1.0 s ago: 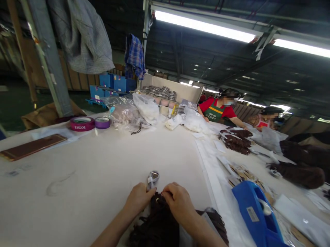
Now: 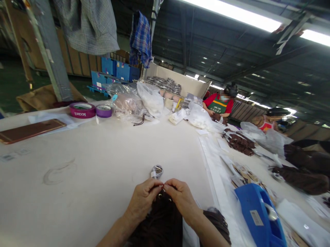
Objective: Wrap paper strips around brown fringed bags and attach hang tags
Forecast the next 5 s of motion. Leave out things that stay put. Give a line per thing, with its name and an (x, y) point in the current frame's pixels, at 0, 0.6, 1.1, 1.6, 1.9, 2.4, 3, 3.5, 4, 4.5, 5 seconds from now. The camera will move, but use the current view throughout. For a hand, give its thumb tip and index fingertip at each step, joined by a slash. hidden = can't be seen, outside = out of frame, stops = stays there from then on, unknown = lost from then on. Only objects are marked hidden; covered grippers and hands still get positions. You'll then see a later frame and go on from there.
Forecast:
brown fringed bag with coiled strap: (173, 224) (178, 224) (182, 224) (186, 223) (177, 222) (176, 223) (175, 223) (174, 224) (172, 224) (173, 226) (175, 213)
left hand: (162, 187)/(165, 188) (162, 193)/(161, 195) unknown
right hand: (165, 186)/(163, 192) (163, 192)/(161, 197) unknown

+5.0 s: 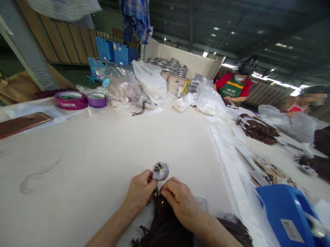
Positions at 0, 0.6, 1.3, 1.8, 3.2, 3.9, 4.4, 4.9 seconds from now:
brown fringed bag with coiled strap: (183, 230) (152, 223) (172, 230) (180, 225) (185, 230) (183, 230) (181, 228) (186, 227)
left hand: (157, 179)/(156, 184) (159, 180)/(155, 187) (157, 180)/(158, 184) (153, 185)/(157, 185) (146, 189)/(151, 193) (131, 182)/(134, 186) (134, 190)/(144, 166) (143, 191)/(146, 191)
right hand: (164, 191)/(162, 198) (165, 192)/(161, 198) (160, 195)/(162, 197) (164, 194)/(160, 202) (162, 203)/(151, 198) (153, 192)/(150, 194) (150, 187)/(146, 192) (149, 188)/(145, 190)

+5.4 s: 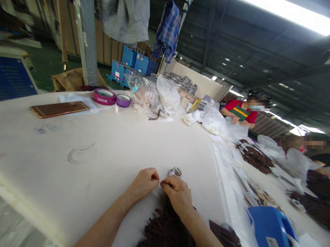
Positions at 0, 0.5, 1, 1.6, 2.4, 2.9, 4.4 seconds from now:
brown cardboard hang tag: hidden hidden hidden (188, 192) (189, 195) (192, 197) (181, 203)
left hand: (156, 183)/(158, 183) (160, 180)/(158, 179) (163, 181)/(159, 179) (165, 185)/(161, 183) stops
right hand: (164, 184)/(160, 188) (187, 191)/(184, 191) (185, 193)/(172, 186) (191, 191)/(188, 191) (194, 194)/(195, 198) (195, 197)/(193, 199) (188, 192)/(192, 195)

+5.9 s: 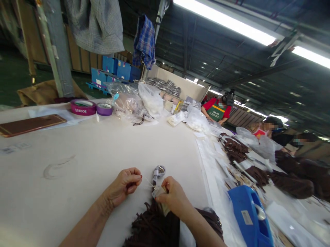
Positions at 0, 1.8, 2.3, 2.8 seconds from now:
brown fringed bag with coiled strap: (173, 226) (179, 236) (179, 241) (174, 227)
brown cardboard hang tag: (162, 199) hidden (101, 205) (101, 205)
right hand: (160, 199)/(164, 187) (163, 198)/(163, 191) (196, 207)/(190, 201) (167, 208)/(166, 199)

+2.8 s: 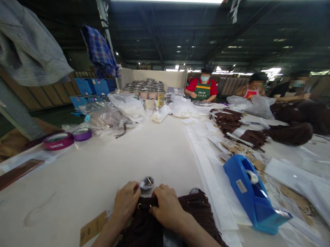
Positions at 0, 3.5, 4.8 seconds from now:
brown fringed bag with coiled strap: (168, 223) (170, 215) (186, 203)
right hand: (155, 209)/(153, 200) (162, 207)/(153, 209) (158, 208)/(151, 210)

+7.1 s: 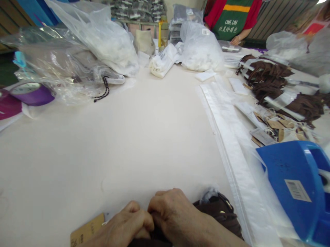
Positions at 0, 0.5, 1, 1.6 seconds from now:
brown fringed bag with coiled strap: (180, 235) (176, 236) outside outside
right hand: (156, 216)/(154, 225) (151, 217)/(152, 220) (190, 230)/(177, 221) (193, 214)/(172, 195)

